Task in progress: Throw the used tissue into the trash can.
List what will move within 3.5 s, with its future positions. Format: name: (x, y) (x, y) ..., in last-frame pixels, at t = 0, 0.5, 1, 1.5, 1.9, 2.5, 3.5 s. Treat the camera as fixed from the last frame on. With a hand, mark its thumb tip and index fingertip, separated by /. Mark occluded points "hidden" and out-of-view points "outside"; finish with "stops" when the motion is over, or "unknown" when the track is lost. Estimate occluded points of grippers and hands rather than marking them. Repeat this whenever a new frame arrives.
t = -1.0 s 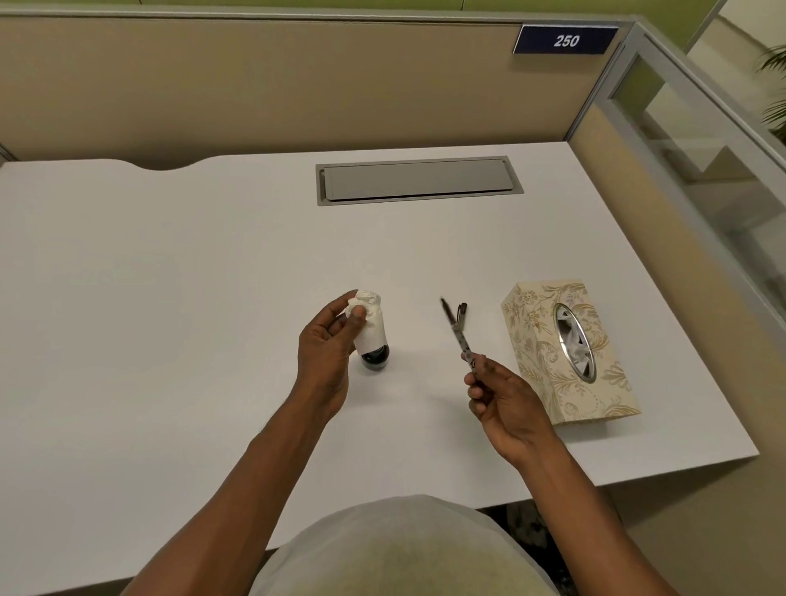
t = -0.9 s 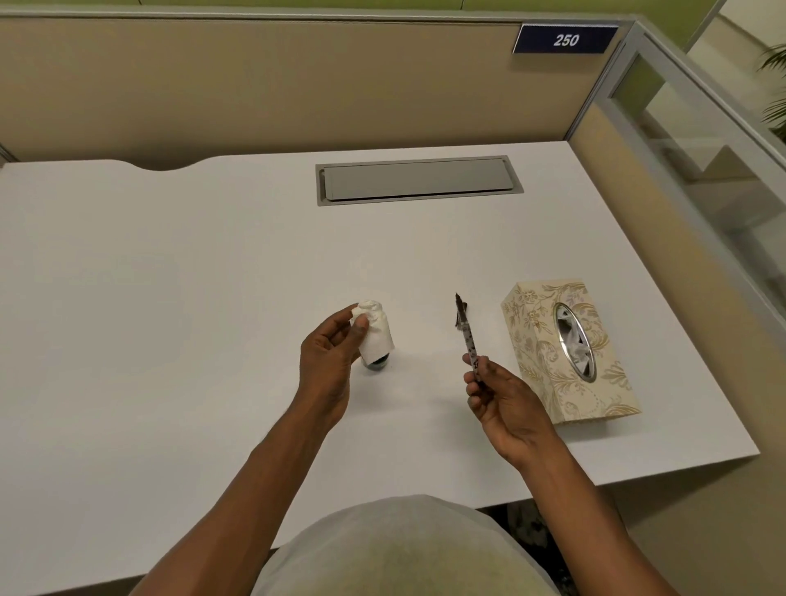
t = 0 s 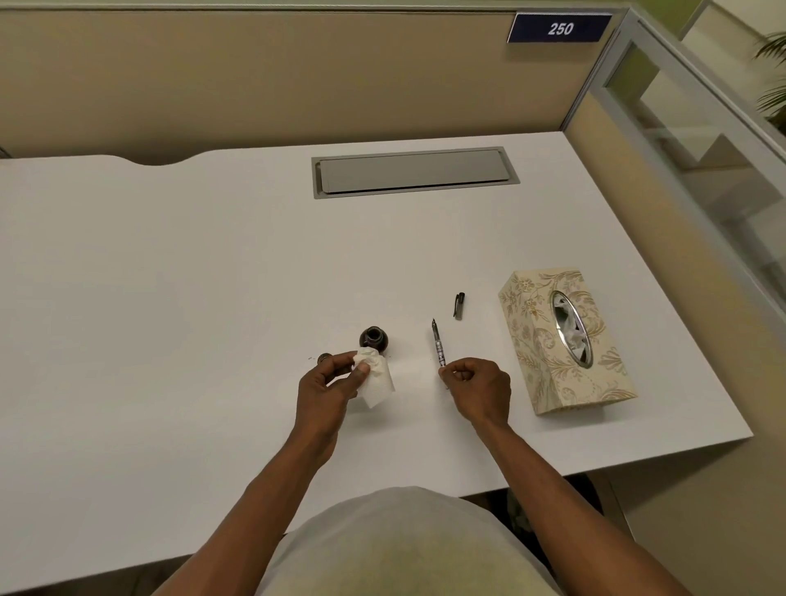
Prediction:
white used tissue: (375, 377) (379, 385) (379, 386) (389, 406) (393, 432) (492, 458) (648, 565)
silver patterned fountain pen: (438, 347) (439, 352) (436, 351) (428, 359) stops
left hand: (363, 366)/(364, 358) (370, 374)/(369, 363) (370, 375)/(369, 364) (384, 396)/(386, 382) (386, 421)/(392, 405) (486, 456)/(492, 445) (643, 559)/(645, 548)
right hand: (443, 370)/(444, 374) (438, 374)/(446, 376) (438, 370)/(450, 374) (395, 407)/(405, 376) (400, 428)/(404, 411) (500, 467)/(501, 453) (653, 571)/(658, 562)

